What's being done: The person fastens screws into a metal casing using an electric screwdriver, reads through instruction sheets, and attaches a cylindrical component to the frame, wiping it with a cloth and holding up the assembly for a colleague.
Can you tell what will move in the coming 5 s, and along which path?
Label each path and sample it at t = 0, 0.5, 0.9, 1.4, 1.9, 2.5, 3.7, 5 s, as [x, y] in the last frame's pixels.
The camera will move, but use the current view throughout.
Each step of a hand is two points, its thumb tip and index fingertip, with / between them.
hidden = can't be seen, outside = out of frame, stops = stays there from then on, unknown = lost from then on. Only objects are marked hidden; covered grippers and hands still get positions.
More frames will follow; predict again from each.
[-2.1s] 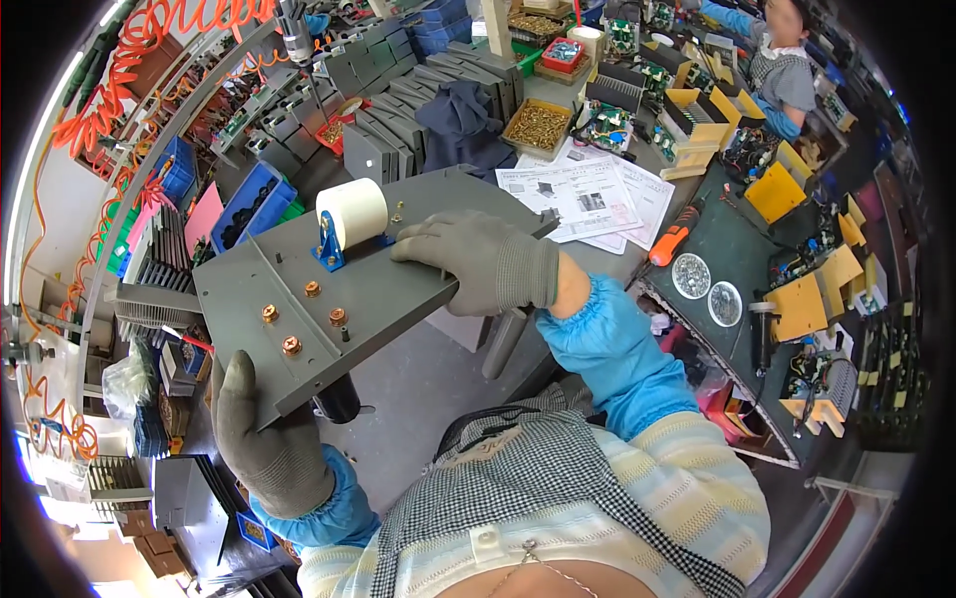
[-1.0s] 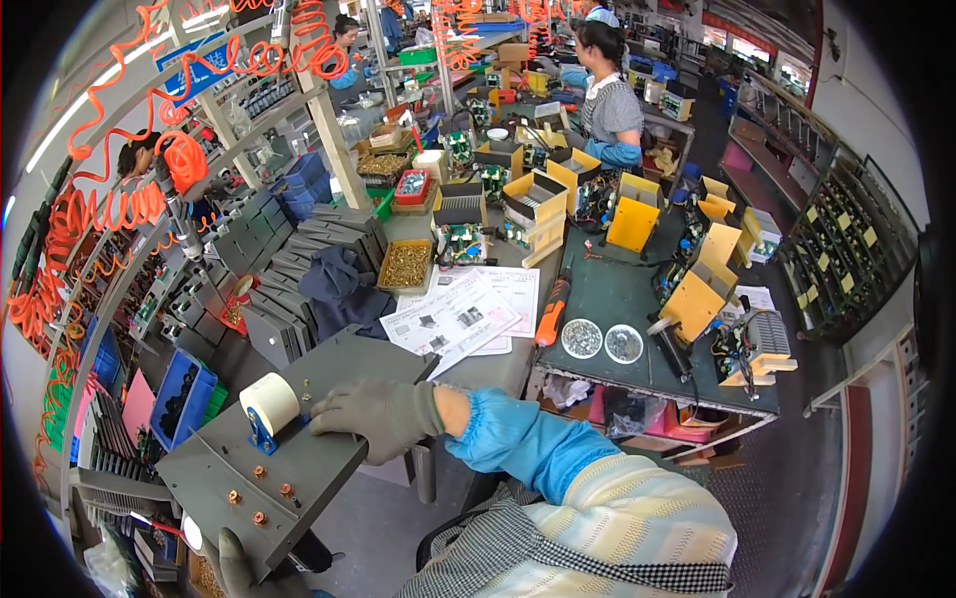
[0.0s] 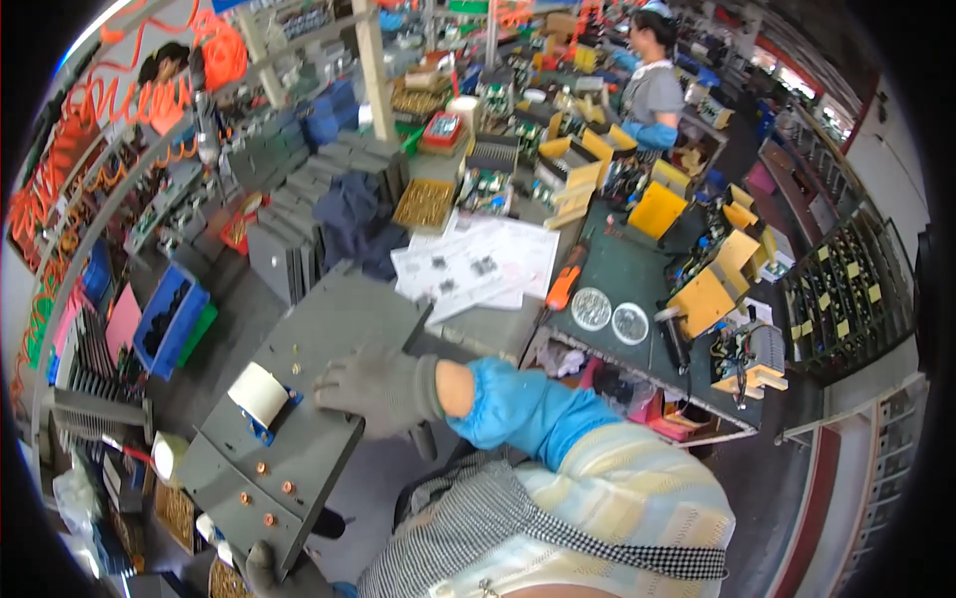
grey metal casing assembly with caster: [299, 404] [309, 454] [309, 460] [324, 435] [325, 431] [309, 431] [264, 431] [260, 423]
left hand: [249, 546]/[235, 517] [307, 562]/[287, 531] [298, 562]/[289, 536] [344, 549]/[325, 547] [370, 530]/[357, 524] [346, 504]/[332, 500] [287, 492]/[279, 488] [298, 499]/[298, 494]
right hand: [356, 426]/[320, 402] [361, 463]/[324, 460] [381, 461]/[349, 453] [439, 348]/[434, 328] [416, 359]/[401, 360] [371, 425]/[358, 421] [338, 445]/[319, 401] [294, 426]/[286, 391]

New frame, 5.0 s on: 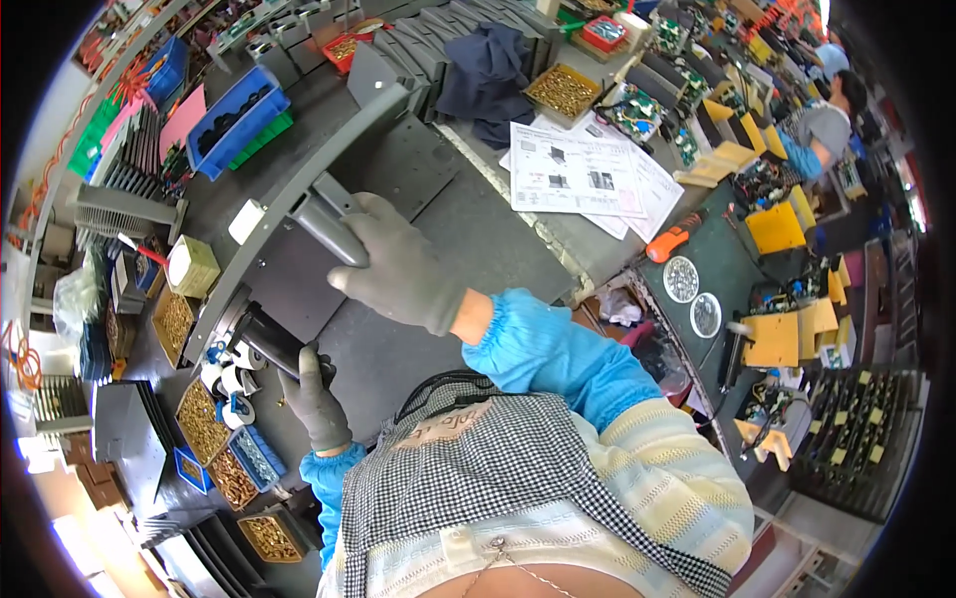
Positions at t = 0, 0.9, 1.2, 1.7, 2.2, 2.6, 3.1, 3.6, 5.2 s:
grey metal casing assembly with caster: [299, 254] [289, 268] [282, 279] [278, 272] [283, 271] [287, 258] [319, 277] [375, 292] [348, 315]
left hand: [307, 351]/[309, 343] [306, 344]/[300, 344] [262, 360]/[291, 324] [249, 308]/[266, 285] [256, 301]/[264, 296] [249, 308]/[268, 297] [265, 324]/[289, 324] [259, 339]/[290, 336] [269, 358]/[299, 331]
right hand: [341, 272]/[345, 227] [336, 265]/[344, 235] [346, 259]/[353, 230] [326, 239]/[333, 215] [325, 240]/[334, 215] [370, 272]/[373, 246] [385, 270]/[372, 273] [373, 299]/[377, 275] [302, 395]/[301, 402]

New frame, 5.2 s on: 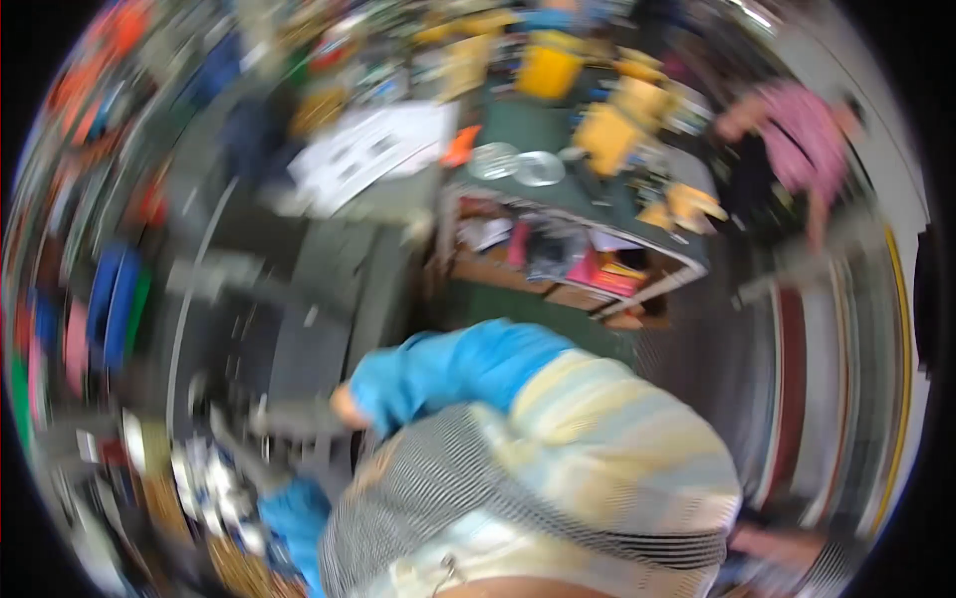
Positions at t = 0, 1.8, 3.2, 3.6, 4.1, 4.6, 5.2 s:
grey metal casing assembly with caster: [254, 344] [232, 335] [286, 321] [283, 262] [283, 312] [276, 330] [276, 342]
left hand: [214, 414]/[232, 389] [217, 379]/[231, 372] [228, 343]/[249, 313] [306, 160]/[330, 139] [220, 320]/[235, 291] [211, 417]/[223, 386] [220, 441]/[238, 426]
right hand: [256, 430]/[264, 444] [269, 454]/[258, 389] [403, 281]/[398, 278] [389, 293]/[380, 289] [392, 286]/[383, 283] [376, 246]/[368, 238] [283, 217]/[272, 203]

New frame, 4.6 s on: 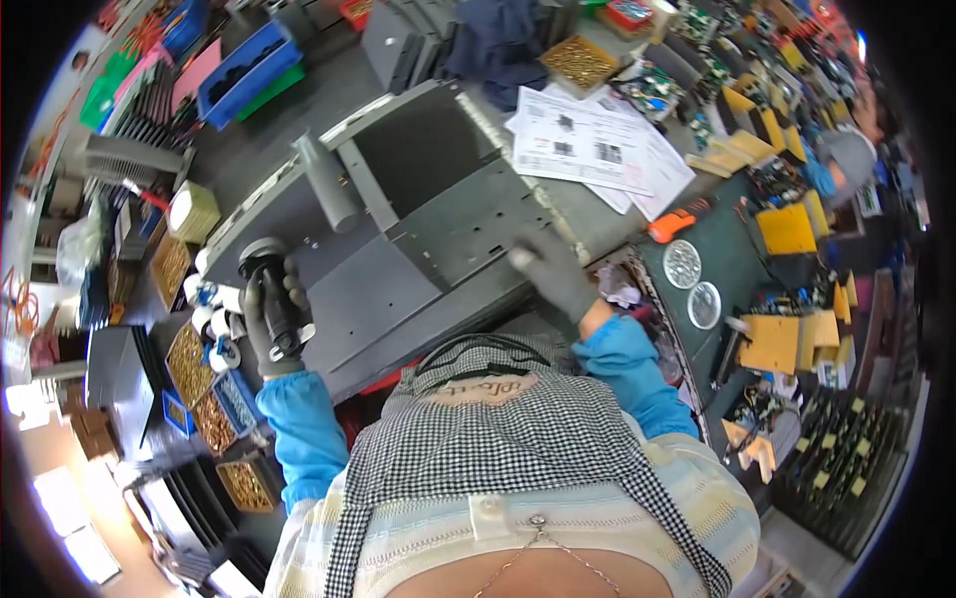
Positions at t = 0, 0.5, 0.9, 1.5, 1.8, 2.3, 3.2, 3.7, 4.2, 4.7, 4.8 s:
grey metal casing assembly with caster: [366, 247] [359, 253] [375, 276] [348, 279] [354, 264] [344, 275] [338, 288] [346, 282] [347, 283] [353, 265] [355, 263]
printed instruction sheet: [583, 145] [583, 145] [583, 145] [583, 145] [583, 145] [583, 145] [583, 145] [583, 145] [577, 145] [594, 130] [610, 117]
left hand: [249, 284]/[281, 258] [243, 314]/[270, 301] [275, 308]/[273, 307] [256, 314]/[259, 314] [254, 306]/[259, 310] [252, 301]/[256, 308] [253, 302]/[257, 307] [279, 283]/[282, 289] [281, 266]/[283, 271] [309, 241]/[310, 245] [311, 240]/[312, 242]
right hand: [514, 256]/[515, 237] [453, 151]/[451, 123] [443, 158]/[443, 149] [523, 182]/[536, 139] [611, 196]/[630, 163] [604, 207]/[622, 184] [608, 206]/[621, 185] [611, 207]/[623, 185] [611, 206]/[623, 184] [640, 175]/[643, 172] [661, 170]/[662, 169]

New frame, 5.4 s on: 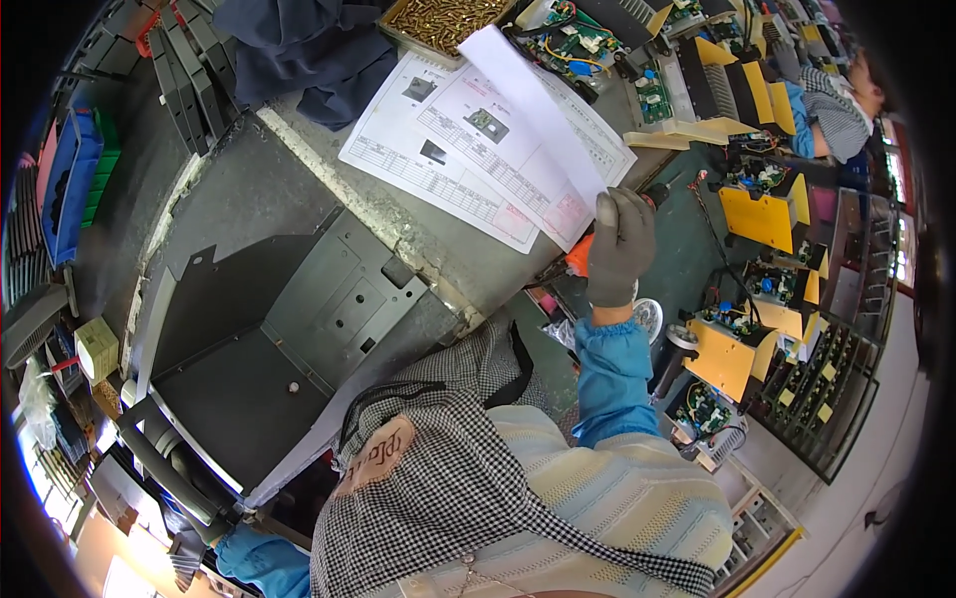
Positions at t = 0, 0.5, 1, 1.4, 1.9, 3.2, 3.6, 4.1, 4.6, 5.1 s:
grey metal casing assembly with caster: [239, 377] [266, 331] [246, 295] [237, 298] [254, 306] [248, 300] [250, 302] [247, 310] [258, 299] [262, 298]
printed instruction sheet: [541, 120] [496, 127] [359, 349] stops
left hand: [203, 374]/[205, 358] [181, 447]/[182, 435] [179, 443]/[185, 443] [196, 466]/[190, 440] [196, 479]/[180, 430] [198, 475]/[177, 426] [199, 478]/[178, 422] [198, 482]/[178, 427] [198, 485]/[183, 444] [157, 542]/[150, 536]
right hand: [602, 201]/[607, 194] [547, 202]/[561, 192] [284, 233]/[277, 194] [215, 426]/[190, 376] [244, 400]/[234, 363] [239, 394]/[234, 349] [241, 390]/[240, 349] [233, 408]/[239, 374] [240, 404]/[247, 380] [244, 399]/[247, 378]

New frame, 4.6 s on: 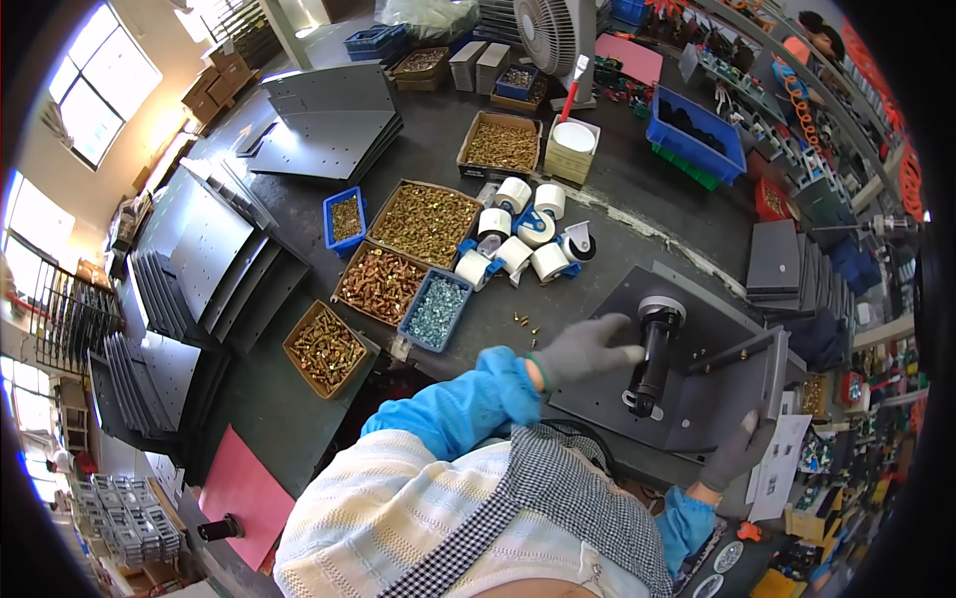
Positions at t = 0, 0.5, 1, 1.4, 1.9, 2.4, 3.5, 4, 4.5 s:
grey metal casing assembly with caster: [687, 371] [685, 373] [678, 374] [667, 326] [667, 326] [667, 326] [656, 363] [648, 366] [650, 356]
left hand: [638, 353]/[623, 318] [484, 216]/[440, 187] [657, 349]/[677, 290] [721, 399]/[736, 354] [782, 411]/[782, 370] [787, 393]/[778, 369] [775, 392]/[783, 375] [780, 388]/[770, 354] [775, 392]/[771, 349]
right hand: [757, 417]/[755, 415] [753, 417]/[753, 414] [744, 419]/[752, 409] [691, 451]/[718, 432] [617, 585]/[620, 581] outside [678, 515]/[684, 500] [702, 514]/[705, 498] [708, 477]/[717, 464]

